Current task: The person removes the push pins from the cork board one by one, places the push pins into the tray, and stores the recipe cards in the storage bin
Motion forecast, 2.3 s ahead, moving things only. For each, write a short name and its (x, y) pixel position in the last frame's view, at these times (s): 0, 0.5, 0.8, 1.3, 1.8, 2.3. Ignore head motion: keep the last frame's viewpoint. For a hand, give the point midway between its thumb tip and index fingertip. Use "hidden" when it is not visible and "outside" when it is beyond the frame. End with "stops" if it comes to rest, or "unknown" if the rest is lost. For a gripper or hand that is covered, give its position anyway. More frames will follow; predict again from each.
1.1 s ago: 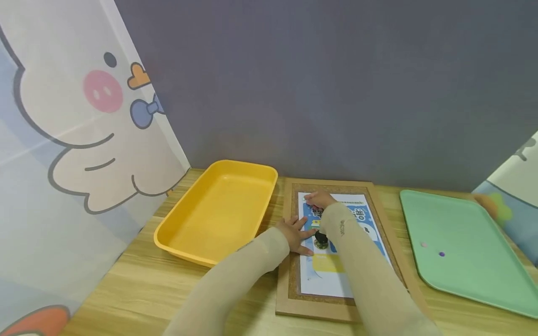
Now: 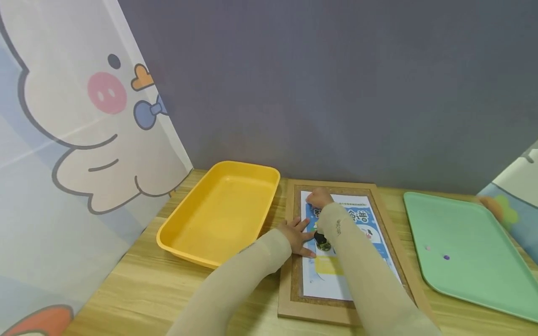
small push pin: hidden (307, 201) (312, 203) (324, 205) (345, 206) hidden
right hand: (309, 203) (308, 204) (314, 208) (325, 207) (347, 208) (368, 205)

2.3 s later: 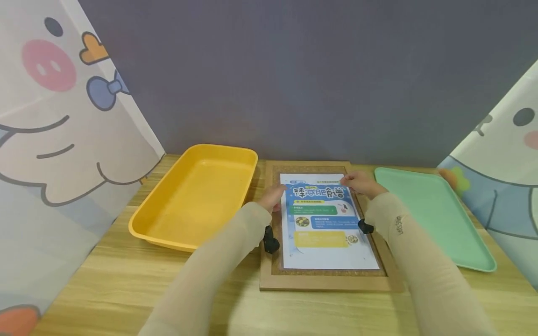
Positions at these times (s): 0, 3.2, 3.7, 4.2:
blue and white recipe card: (324, 218) (338, 222) stops
left hand: (285, 191) (296, 201) (298, 199) (303, 204)

